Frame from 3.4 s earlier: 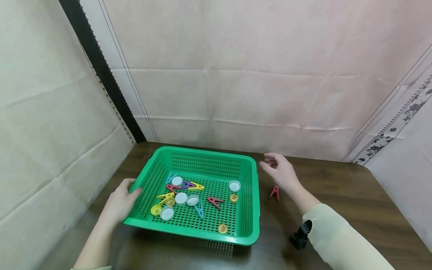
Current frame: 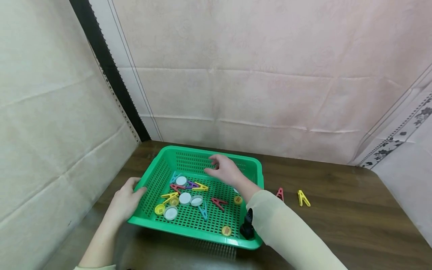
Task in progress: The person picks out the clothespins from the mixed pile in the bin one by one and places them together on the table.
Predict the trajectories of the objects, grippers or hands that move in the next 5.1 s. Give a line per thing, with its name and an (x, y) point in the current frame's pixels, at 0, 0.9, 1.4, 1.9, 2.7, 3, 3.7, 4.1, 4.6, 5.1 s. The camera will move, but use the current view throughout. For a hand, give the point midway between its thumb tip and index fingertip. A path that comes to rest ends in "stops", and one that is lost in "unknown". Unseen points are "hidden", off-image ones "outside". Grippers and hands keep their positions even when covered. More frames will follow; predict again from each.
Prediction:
yellow clothespin: (201, 187) (201, 187) (201, 187) (201, 187) (197, 189) (196, 189) (199, 180) (205, 178) (210, 168) (219, 164)

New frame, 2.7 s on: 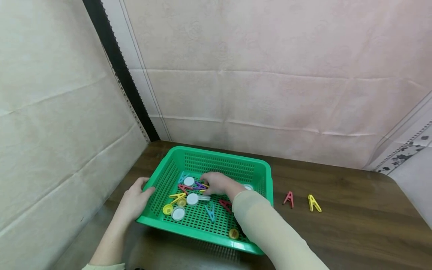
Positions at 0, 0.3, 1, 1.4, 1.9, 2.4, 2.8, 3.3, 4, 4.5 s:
yellow clothespin: (205, 190) (203, 190) (207, 181) (212, 180) (218, 169) (227, 165) (237, 166) (248, 165) (263, 165) (273, 168)
right hand: (199, 188) (198, 188) (201, 181) (206, 178) (212, 167) (221, 165) (232, 164) (244, 162) (260, 162) (273, 165)

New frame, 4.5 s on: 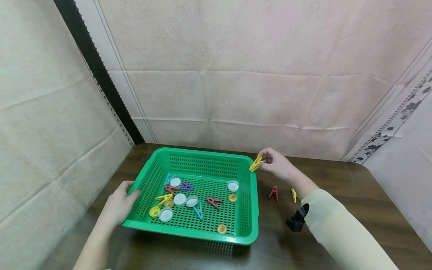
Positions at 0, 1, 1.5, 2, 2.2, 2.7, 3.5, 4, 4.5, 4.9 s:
yellow clothespin: (257, 164) (281, 173) (297, 181) (308, 189) (313, 192) (318, 195) (317, 199) stops
right hand: (257, 161) (283, 173) (299, 182) (310, 189) (314, 192) (319, 197) (316, 205) stops

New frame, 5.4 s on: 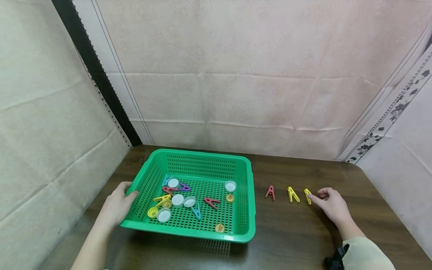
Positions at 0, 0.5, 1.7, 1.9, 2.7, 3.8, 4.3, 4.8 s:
right hand: (312, 195) (299, 176) (256, 153) (251, 152) (236, 148) (217, 149) (204, 157) (194, 162)

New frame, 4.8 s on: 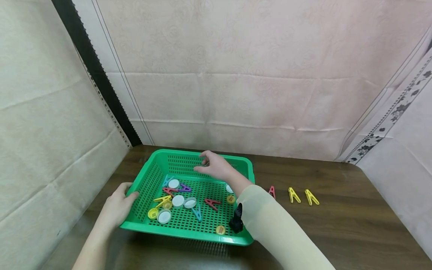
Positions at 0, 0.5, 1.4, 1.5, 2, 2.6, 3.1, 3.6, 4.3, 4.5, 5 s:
red clothespin: (212, 203) (212, 203) (212, 203) (212, 203) (209, 202) (204, 199) (201, 197) (204, 191) (225, 177) (232, 175) (244, 172)
right hand: (195, 163) (195, 180) (201, 200) (201, 201) (199, 204) (198, 200) (195, 198) (197, 191) (218, 175) (225, 174) (238, 171)

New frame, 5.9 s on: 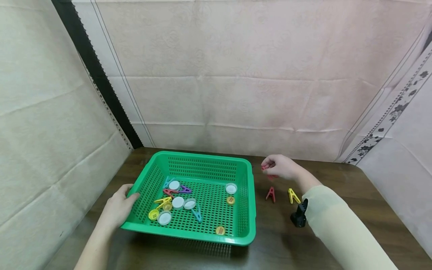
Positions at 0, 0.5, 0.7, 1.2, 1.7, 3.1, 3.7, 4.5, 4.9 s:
red clothespin: (268, 171) (287, 175) (297, 177) (311, 184) (318, 189) (325, 197) (328, 199) stops
right hand: (262, 169) (281, 173) (291, 175) (304, 182) (311, 186) (320, 193) (323, 194) stops

